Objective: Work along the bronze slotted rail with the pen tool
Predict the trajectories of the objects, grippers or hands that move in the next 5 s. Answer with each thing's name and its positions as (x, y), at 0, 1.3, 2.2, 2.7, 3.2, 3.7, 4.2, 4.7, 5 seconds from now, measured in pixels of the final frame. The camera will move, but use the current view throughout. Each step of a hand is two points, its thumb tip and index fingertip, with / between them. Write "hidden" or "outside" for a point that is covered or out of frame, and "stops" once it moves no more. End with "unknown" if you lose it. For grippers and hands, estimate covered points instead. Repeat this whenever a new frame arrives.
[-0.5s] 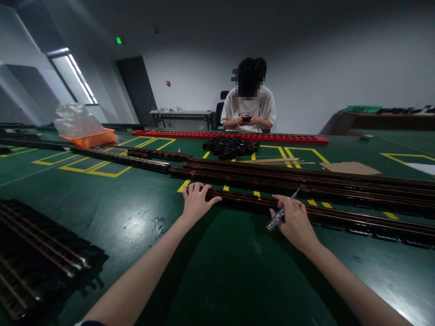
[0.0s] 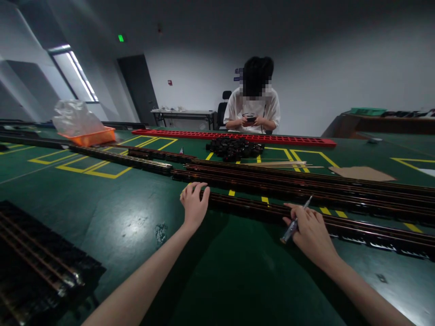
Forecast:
gray pen tool: (295, 223) (304, 220) (223, 209) (217, 210) (223, 212) (223, 211) (227, 211) (229, 206) (229, 205)
long dark bronze slotted rail: (317, 222) (314, 221) (288, 215) stops
left hand: (205, 189)/(206, 186) (193, 192)/(201, 189) (201, 205)/(206, 190) (201, 204)/(207, 190) (202, 205)/(207, 190) (204, 205)/(206, 190) stops
right hand: (286, 216)/(286, 213) (303, 222)/(302, 217) (211, 203)/(211, 205) (207, 209)/(203, 207) (211, 209)/(208, 208) (212, 207)/(210, 207) (215, 205)/(213, 206) stops

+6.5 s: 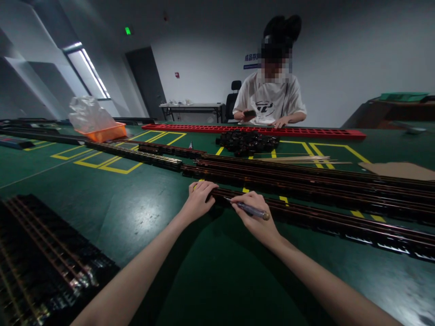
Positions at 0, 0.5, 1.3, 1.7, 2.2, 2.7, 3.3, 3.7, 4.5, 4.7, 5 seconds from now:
left hand: (210, 196)/(218, 189) (210, 196)/(220, 189) (205, 196)/(219, 187) (209, 197)/(219, 188) (220, 197)/(218, 188) (217, 196)/(219, 188) (216, 194)/(219, 187) (214, 194)/(219, 187) stops

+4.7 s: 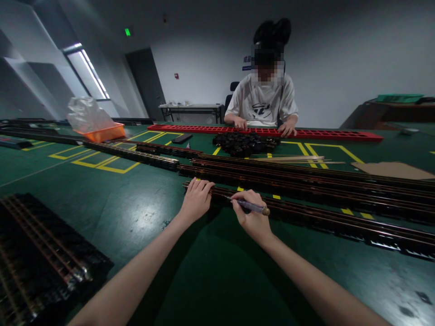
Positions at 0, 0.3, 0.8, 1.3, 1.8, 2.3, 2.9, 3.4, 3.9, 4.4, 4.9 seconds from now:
left hand: (208, 192)/(215, 186) (207, 193)/(215, 186) (203, 193)/(215, 186) (206, 197)/(215, 186) (217, 198)/(214, 187) (215, 196)/(215, 187) (212, 195)/(216, 187) (213, 195)/(216, 188) (212, 194)/(216, 186) (207, 194)/(218, 185) (205, 193)/(217, 185)

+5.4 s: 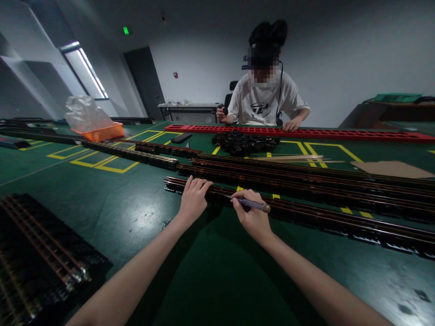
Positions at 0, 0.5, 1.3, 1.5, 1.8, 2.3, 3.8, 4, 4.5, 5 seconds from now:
left hand: (201, 192)/(213, 184) (204, 194)/(215, 185) (214, 194)/(214, 186) (213, 194)/(215, 185) (211, 193)/(216, 185) (209, 192)/(216, 186) (205, 195)/(217, 185) (211, 197)/(217, 186) (219, 195)/(216, 186) (215, 195)/(219, 186)

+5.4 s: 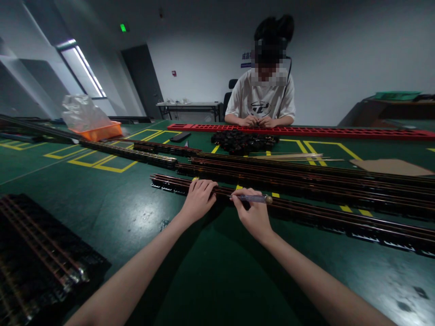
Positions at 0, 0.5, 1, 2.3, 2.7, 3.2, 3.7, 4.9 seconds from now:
left hand: (213, 193)/(218, 187) (213, 192)/(218, 185) (211, 192)/(219, 185) (222, 198)/(217, 186) (220, 195)/(218, 185) (214, 194)/(220, 185) (213, 194)/(220, 186) (208, 194)/(220, 186)

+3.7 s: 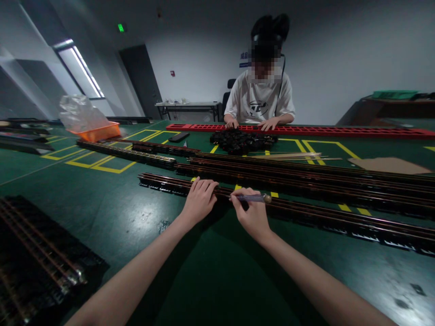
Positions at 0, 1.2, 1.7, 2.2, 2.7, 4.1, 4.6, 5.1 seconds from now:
left hand: (212, 194)/(219, 186) (207, 194)/(219, 186) (215, 198)/(219, 188) (222, 197)/(219, 188) (217, 195)/(220, 187) (213, 194)/(220, 188) (212, 194)/(221, 188) (208, 195)/(221, 187)

